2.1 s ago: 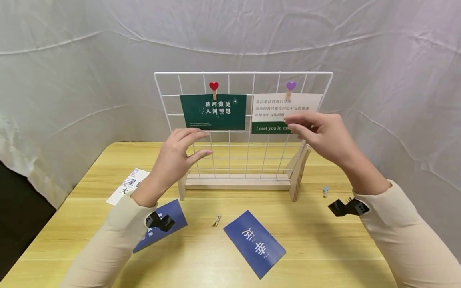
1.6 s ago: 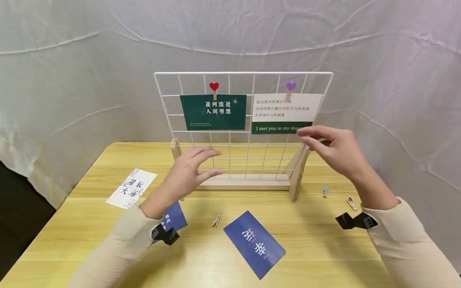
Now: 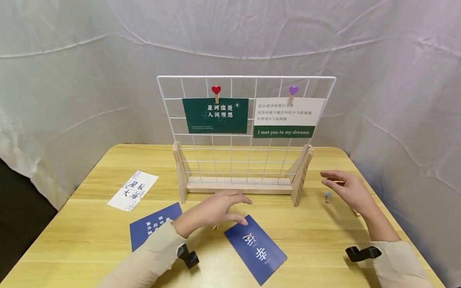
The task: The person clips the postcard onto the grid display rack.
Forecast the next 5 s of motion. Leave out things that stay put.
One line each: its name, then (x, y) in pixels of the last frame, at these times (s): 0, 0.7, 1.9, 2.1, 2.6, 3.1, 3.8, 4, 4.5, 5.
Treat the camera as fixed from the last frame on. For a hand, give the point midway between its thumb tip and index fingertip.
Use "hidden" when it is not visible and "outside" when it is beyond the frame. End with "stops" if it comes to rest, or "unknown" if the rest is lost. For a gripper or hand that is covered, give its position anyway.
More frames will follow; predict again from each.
left hand: (251, 212) (253, 222) (253, 229) (253, 230) (253, 233) (252, 233) (252, 233) (254, 232) (254, 224) (253, 218)
right hand: (323, 176) (329, 185) (329, 190) stops

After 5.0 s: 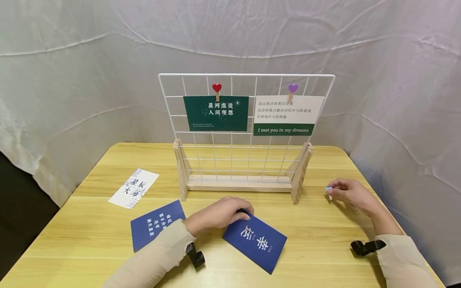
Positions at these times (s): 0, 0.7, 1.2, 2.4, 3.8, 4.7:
blue postcard with two large characters: (255, 239) (261, 230) (259, 219) (263, 209) (271, 188) (275, 174)
clothespin with blue heart: (329, 192) (327, 190) (326, 189) (321, 186) (304, 162) (292, 150)
left hand: (252, 216) (252, 211) (252, 202) (249, 200) (255, 191) (261, 182)
right hand: (328, 189) (327, 187) (325, 186) (322, 182) (305, 161) (295, 146)

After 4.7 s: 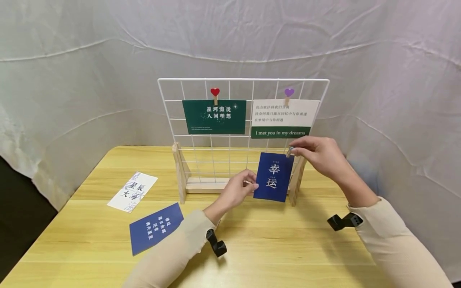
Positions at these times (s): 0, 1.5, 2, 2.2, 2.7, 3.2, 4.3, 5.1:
blue postcard with two large characters: (273, 176) (273, 170) (274, 170) (273, 171) (271, 168) stops
clothespin with blue heart: (290, 152) (279, 149) stops
left hand: (259, 183) (261, 177) (260, 177) (260, 177) (260, 176) stops
right hand: (292, 148) (282, 144) (280, 144) (278, 145) (278, 144) (277, 145) (281, 146) (287, 149)

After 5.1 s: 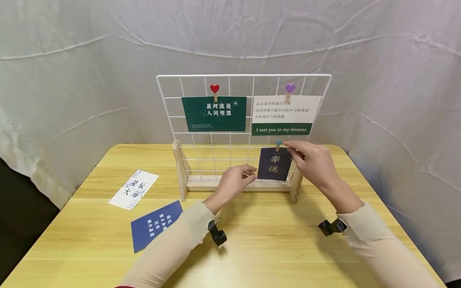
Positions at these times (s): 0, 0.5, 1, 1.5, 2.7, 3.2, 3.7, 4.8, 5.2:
left hand: (258, 173) (252, 178) (239, 183) (227, 190) (186, 198) (177, 201) (175, 208) (171, 216) (171, 217)
right hand: (288, 146) (294, 152) (290, 160) (278, 170) (226, 198) (218, 206) (214, 217) (213, 225) (215, 227)

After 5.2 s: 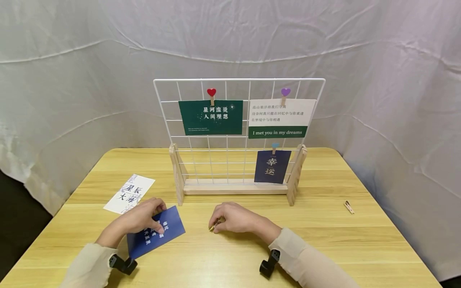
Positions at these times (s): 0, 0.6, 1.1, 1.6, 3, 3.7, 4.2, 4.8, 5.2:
blue postcard with four lines of text: (156, 231) (157, 231) (159, 231) (160, 231) (169, 214) (172, 208) (180, 199) (195, 193) (205, 189)
clothespin with yellow heart: (213, 226) (214, 227) (215, 229) (216, 230) (220, 212) (224, 206) (229, 197) (234, 185) (237, 176)
left hand: (168, 221) (170, 219) (171, 219) (171, 213) (169, 195) (169, 190) (175, 185) (188, 181) (196, 178)
right hand: (212, 231) (214, 230) (215, 232) (217, 232) (216, 212) (222, 202) (227, 194) (232, 182) (236, 173)

